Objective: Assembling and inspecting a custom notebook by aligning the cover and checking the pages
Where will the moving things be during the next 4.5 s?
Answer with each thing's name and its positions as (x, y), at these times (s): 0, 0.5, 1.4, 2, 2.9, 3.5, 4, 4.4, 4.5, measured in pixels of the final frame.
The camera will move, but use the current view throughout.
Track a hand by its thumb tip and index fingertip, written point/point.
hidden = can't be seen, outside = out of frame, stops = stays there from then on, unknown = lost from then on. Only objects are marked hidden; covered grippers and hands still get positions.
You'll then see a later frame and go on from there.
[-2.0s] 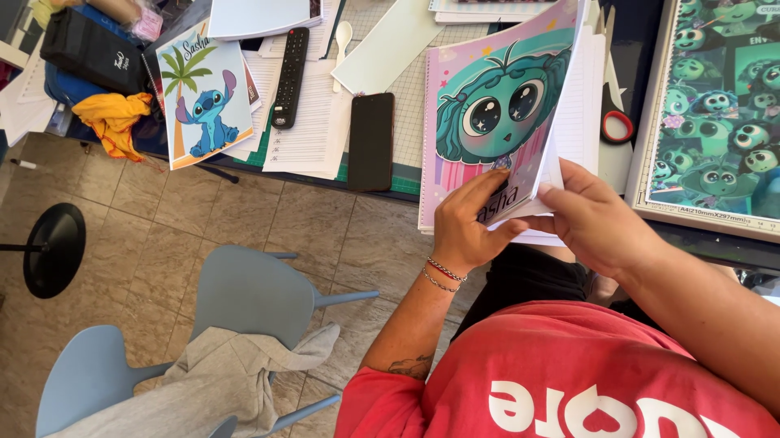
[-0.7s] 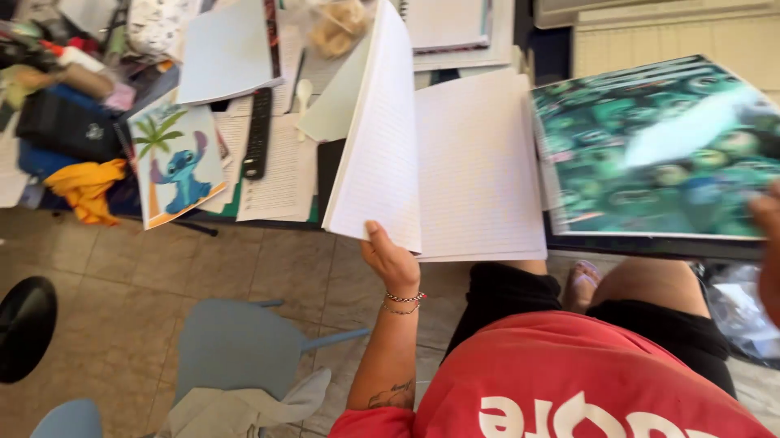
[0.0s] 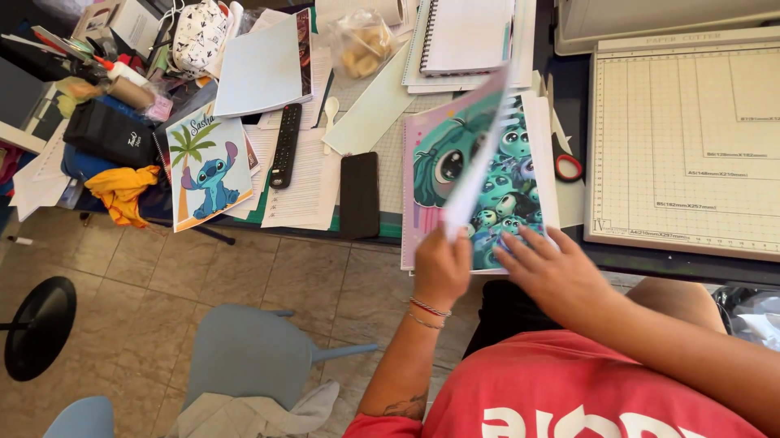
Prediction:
unbound notebook with pink Sasha cover: (463, 170) (474, 182) (480, 164) outside outside (756, 103) outside (768, 121) outside
left hand: (459, 233)/(460, 223) (435, 202)/(407, 178) (416, 158)/(413, 154) (652, 59)/(647, 27) (666, 82)/(666, 68) (650, 106)/(646, 102) (644, 111)/(630, 111) (654, 108)/(651, 95) (656, 107)/(652, 100)
right hand: (515, 272)/(505, 257) (503, 193)/(537, 164) (537, 190)/(536, 155) outside outside outside outside outside outside

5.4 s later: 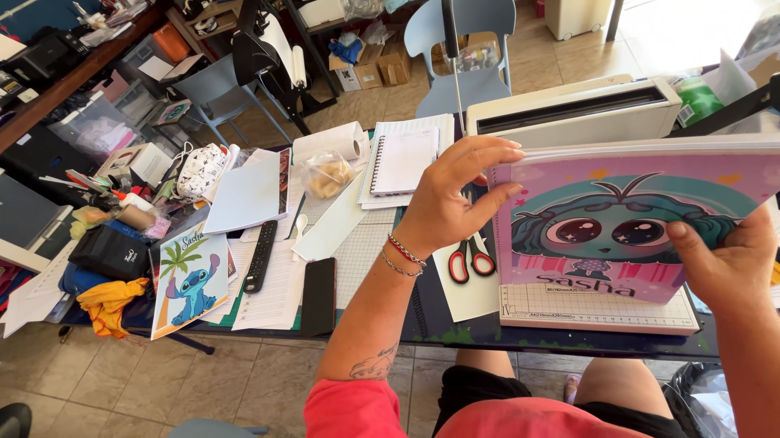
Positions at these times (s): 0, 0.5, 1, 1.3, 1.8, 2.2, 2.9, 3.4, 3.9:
unbound notebook with pink Sasha cover: (615, 225) (612, 222) (632, 181) (639, 228) (611, 232) (623, 223) (620, 217) stops
left hand: (516, 188)/(518, 158) (522, 187)/(506, 146) (500, 183)/(479, 154) (531, 225)/(526, 199) (535, 249)/(532, 238) (535, 242)/(531, 228) (531, 233)/(527, 221) (535, 238)/(531, 227) (529, 246)/(519, 217)
right hand: (675, 221)/(695, 193) (661, 232)/(682, 194) (696, 170)/(709, 140) (660, 201)/(643, 166) (649, 222)/(640, 177) (737, 224)/(745, 199) (715, 211)/(732, 185) (728, 211)/(755, 186) (745, 203)/outside

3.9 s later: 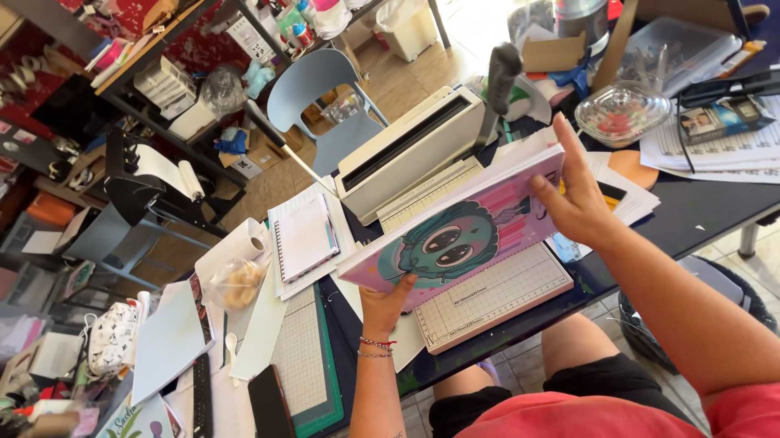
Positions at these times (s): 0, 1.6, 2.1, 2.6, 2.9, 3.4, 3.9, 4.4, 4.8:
unbound notebook with pink Sasha cover: (461, 231) (454, 237) (473, 235) (455, 243) (463, 238) (454, 253) (463, 251) stops
left hand: (416, 279)/(398, 257) (382, 278)/(385, 278) (384, 304)/(384, 288) (372, 318)/(379, 297) (373, 305)/(390, 284) (405, 320)/(380, 297) (396, 317)/(378, 301) (376, 324)/(361, 311) (406, 321)/(387, 299)
right hand: (529, 185)/(553, 125) (477, 199)/(491, 201) (507, 194)/(515, 195) unknown

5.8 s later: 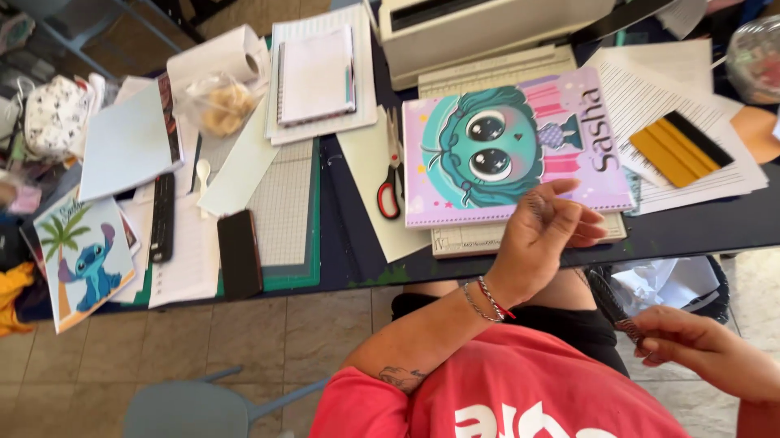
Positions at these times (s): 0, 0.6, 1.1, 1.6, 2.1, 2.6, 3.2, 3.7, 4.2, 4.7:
black spiral binding coil: (600, 290) (575, 247) (647, 290) (668, 301) (655, 276) (670, 259) (654, 237) (656, 237) (664, 248) (687, 172)
left hand: (571, 205)/(576, 188) (601, 247)/(611, 246) (656, 311)/(659, 284) (631, 310)/(638, 292) (626, 311)/(635, 296) (601, 237)/(615, 222) (608, 210)/(625, 194) (620, 217)/(624, 192) (607, 177)/(624, 153) (604, 159)/(623, 128)
right hand: (649, 345)/(625, 327) (659, 270)/(656, 239) (654, 282)/(654, 253) (663, 268)/(667, 241) (653, 269)/(660, 241) (653, 235)/(657, 224) (654, 232)/(653, 217) (661, 217)/(660, 205) (672, 198)/(677, 182) (665, 152)/(671, 138)

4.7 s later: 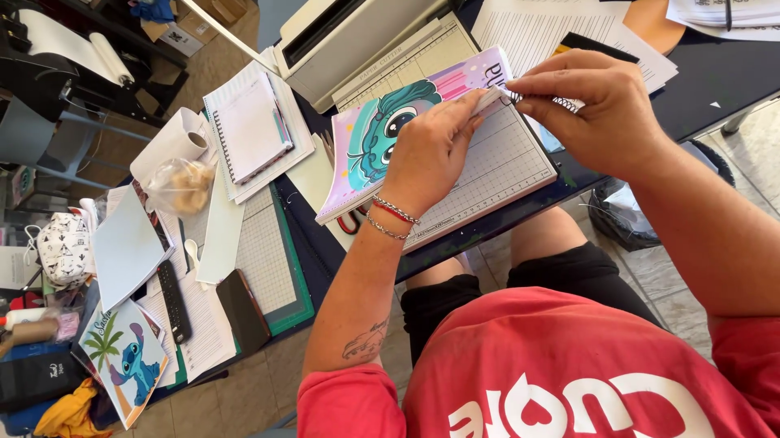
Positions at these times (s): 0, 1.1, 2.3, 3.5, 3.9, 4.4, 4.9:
unbound notebook with pink Sasha cover: (408, 131) (429, 144) stops
black spiral binding coil: (555, 105) (566, 204) (555, 187) (552, 183) (550, 182) (550, 182) (540, 174)
left hand: (477, 122)/(482, 89) (527, 195)/(525, 179) (521, 180)/(527, 182) (519, 192)/(534, 175) (520, 191)/(533, 175) (521, 188)/(528, 181) (509, 177)/(512, 151)
right hand: (514, 101)/(511, 88) (550, 194)/(544, 183) (552, 187)/(547, 182) (555, 188)/(548, 187) (552, 185)/(548, 185) (549, 181)/(549, 181) (542, 167)/(538, 167)

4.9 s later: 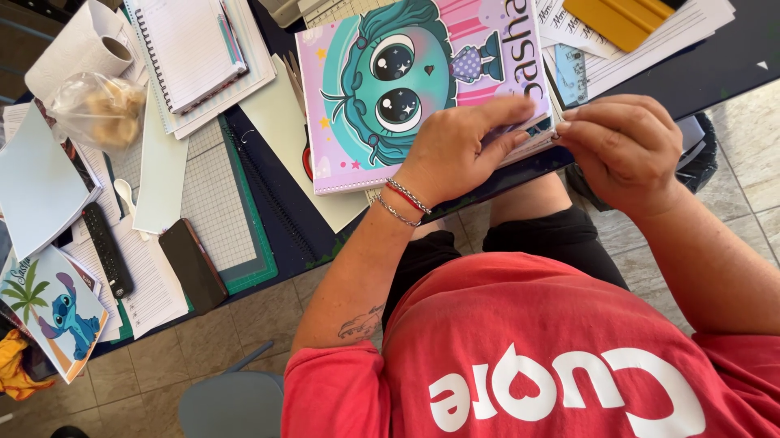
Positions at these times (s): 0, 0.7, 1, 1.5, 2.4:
black spiral binding coil: (561, 136) (563, 134) (563, 134) (563, 136) (584, 139)
left hand: (520, 136)/(529, 102) (527, 145)/(540, 124) (529, 143)/(543, 129) (526, 137)/(541, 123) (545, 170)/(542, 133)

